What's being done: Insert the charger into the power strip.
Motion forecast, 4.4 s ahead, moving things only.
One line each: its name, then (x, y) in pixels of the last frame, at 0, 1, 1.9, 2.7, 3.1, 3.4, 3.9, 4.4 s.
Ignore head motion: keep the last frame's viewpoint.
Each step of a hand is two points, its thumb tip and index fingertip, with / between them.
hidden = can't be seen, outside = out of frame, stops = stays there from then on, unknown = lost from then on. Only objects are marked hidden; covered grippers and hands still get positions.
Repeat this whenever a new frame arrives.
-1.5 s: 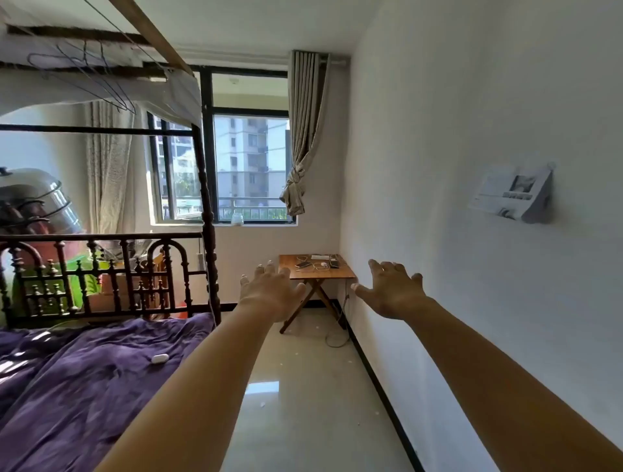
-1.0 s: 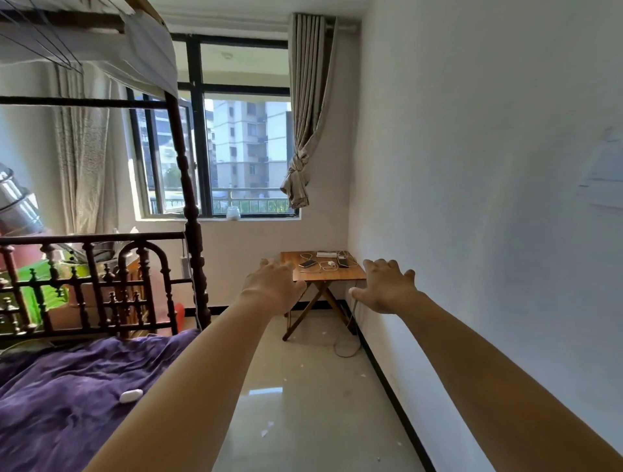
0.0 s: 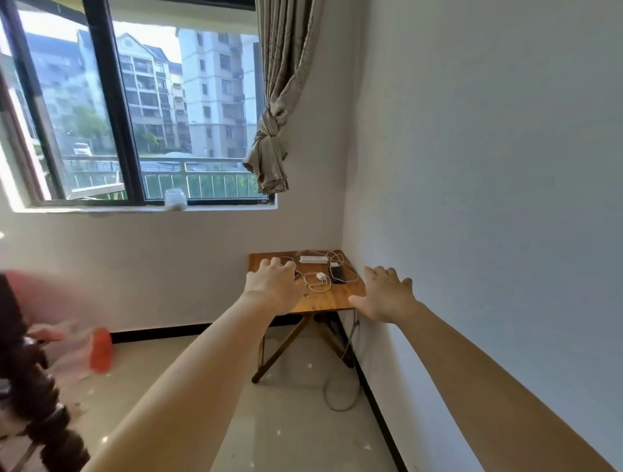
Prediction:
white charger adapter: (334, 265) (334, 265) (334, 265) (334, 264) (338, 252) (343, 240) (327, 246) (320, 248)
white charging cable: (339, 260) (339, 260) (339, 260) (339, 260) (325, 263) (312, 256) (309, 271) (310, 278)
left hand: (301, 278)/(292, 266) (317, 221)/(315, 218) (316, 253)/(315, 252) (319, 266)/(313, 264) (324, 252)/(325, 253) (303, 245)/(302, 244) (298, 259)/(297, 251) (311, 260)/(311, 253)
right hand: (352, 295)/(363, 267) (335, 229)/(342, 221) (336, 250)/(338, 252) (332, 265)/(335, 263) (336, 252)/(338, 256) (342, 238)/(343, 246) (324, 247)/(329, 251) (320, 248)/(322, 252)

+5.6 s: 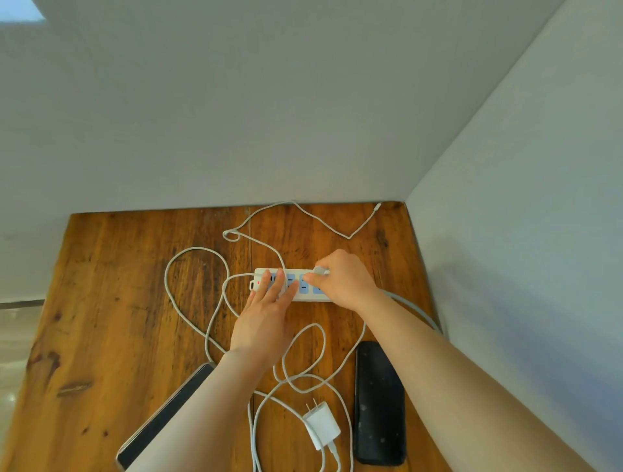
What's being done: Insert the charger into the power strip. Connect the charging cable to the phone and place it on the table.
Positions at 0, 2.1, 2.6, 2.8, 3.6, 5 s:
white charger adapter: (320, 272) (329, 286) stops
phone in black case: (380, 404) (380, 404) (380, 404) (382, 400) (423, 449) outside
white charging cable: (287, 355) outside outside outside outside outside
left hand: (289, 313)/(296, 270) outside outside/(358, 432) (398, 458)/(356, 418) (426, 461)/outside outside
right hand: (302, 274)/(312, 276) outside outside outside outside unknown

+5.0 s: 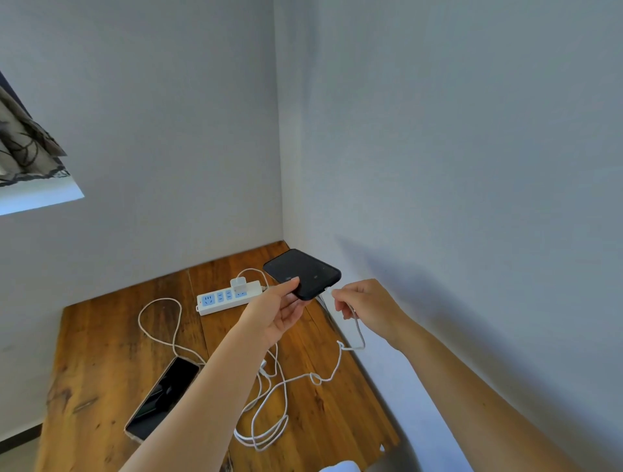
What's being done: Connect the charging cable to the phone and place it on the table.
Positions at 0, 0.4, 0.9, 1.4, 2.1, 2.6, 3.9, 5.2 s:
phone in black case: (303, 272) (303, 274) (308, 279) (319, 286) (320, 287) (320, 287) (268, 275) (313, 353)
white charging cable: (302, 376) (304, 377) (303, 374) (296, 375) (296, 375) (296, 375) (323, 345) (300, 398)
left hand: (302, 280)/(303, 285) (306, 282)/(302, 290) (309, 289)/(302, 296) (310, 297)/(315, 305) (304, 300)/(312, 300) (303, 299)/(310, 300) (258, 293)/(265, 288) (296, 356)/(298, 356)
right hand: (334, 287)/(336, 312) (338, 287)/(336, 312) (336, 298)/(334, 320) (346, 301)/(335, 297) (343, 309)/(334, 300) (342, 309)/(333, 299) (349, 266)/(348, 280) (307, 352)/(312, 342)

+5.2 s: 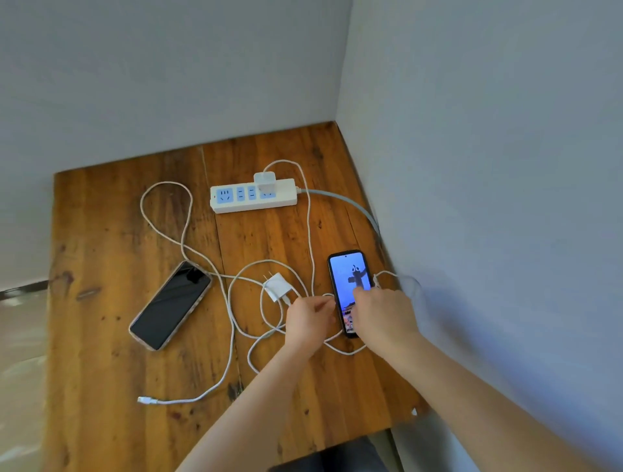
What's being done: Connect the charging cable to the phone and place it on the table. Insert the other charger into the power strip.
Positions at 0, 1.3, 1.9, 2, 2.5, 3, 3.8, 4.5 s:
white charger adapter: (277, 286) (199, 218) (209, 201) (212, 204) (227, 199) (218, 188) (215, 185) (217, 192)
white charging cable: (326, 341) (317, 304) stops
white charging cable: (232, 316) (119, 300) (151, 245) (151, 241) (174, 251) stops
left hand: (330, 299)/(332, 295) (164, 279)/(162, 238) (149, 229)/(157, 233) (154, 227)/(168, 227) (212, 204)/(222, 179) (211, 205)/(220, 179) (212, 207)/(220, 182) (198, 212)/(210, 193)
right hand: (346, 302)/(354, 286) (180, 220)/(192, 199) (190, 194)/(199, 196) (189, 198)/(207, 201) (213, 200)/(235, 186) (209, 189)/(215, 184) (199, 180)/(213, 180) (196, 194)/(227, 177)

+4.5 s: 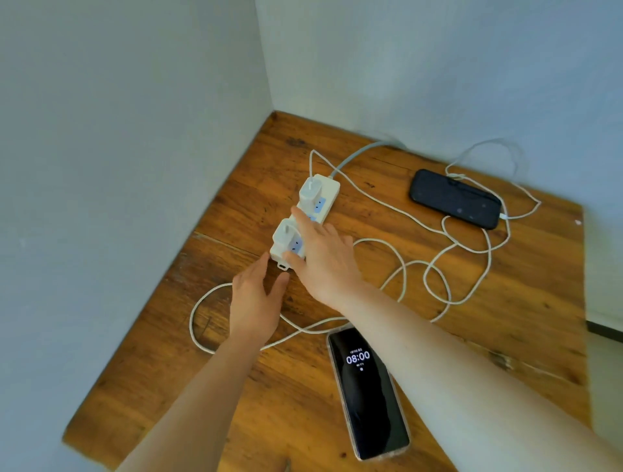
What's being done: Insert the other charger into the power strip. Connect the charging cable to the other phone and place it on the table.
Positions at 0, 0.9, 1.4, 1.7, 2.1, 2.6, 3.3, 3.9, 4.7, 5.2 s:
phone in clear case: (368, 392) (368, 392) (368, 392) (368, 392) (368, 392) (363, 385) (357, 373) (354, 353) (353, 351) (355, 348)
white charging cable: (311, 328) (355, 298) (298, 377) (318, 450) outside outside outside outside hidden hidden
left hand: (286, 273)/(269, 250) (280, 310)/(281, 312) outside outside outside (435, 466)/outside (400, 405)/(347, 400) (430, 437)/(392, 421) outside outside/(425, 466)
right hand: (284, 248)/(292, 204) (434, 316)/(440, 319) (483, 347)/(468, 375) (535, 384)/(523, 417) (516, 386)/(518, 414) (548, 347)/(531, 350) (506, 362)/(497, 362) (596, 408)/(581, 429) outside outside

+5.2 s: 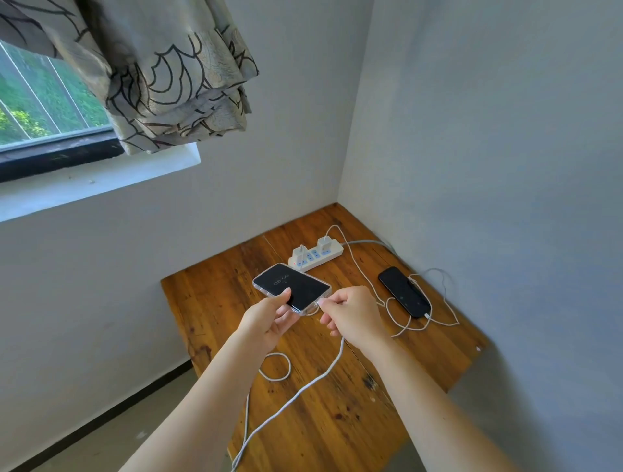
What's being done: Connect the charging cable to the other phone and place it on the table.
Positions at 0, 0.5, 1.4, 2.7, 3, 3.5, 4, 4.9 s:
phone in clear case: (291, 287) (304, 291) (309, 291) (311, 292) (311, 292) (310, 294) (308, 298) (306, 318)
white charging cable: (292, 399) (279, 422) stops
left hand: (295, 293)/(283, 294) (295, 296)/(298, 297) (293, 302)/(299, 296) (293, 304)/(300, 298) (293, 303)/(300, 297) (293, 305)/(300, 299) (292, 307)/(300, 299) (290, 323)/(296, 317)
right hand: (321, 295)/(320, 305) (336, 313)/(332, 307) (336, 327)/(333, 317) (337, 329)/(334, 321) (338, 330)/(334, 321) (336, 329)/(332, 321) (334, 330)/(331, 321) (330, 341)/(327, 331)

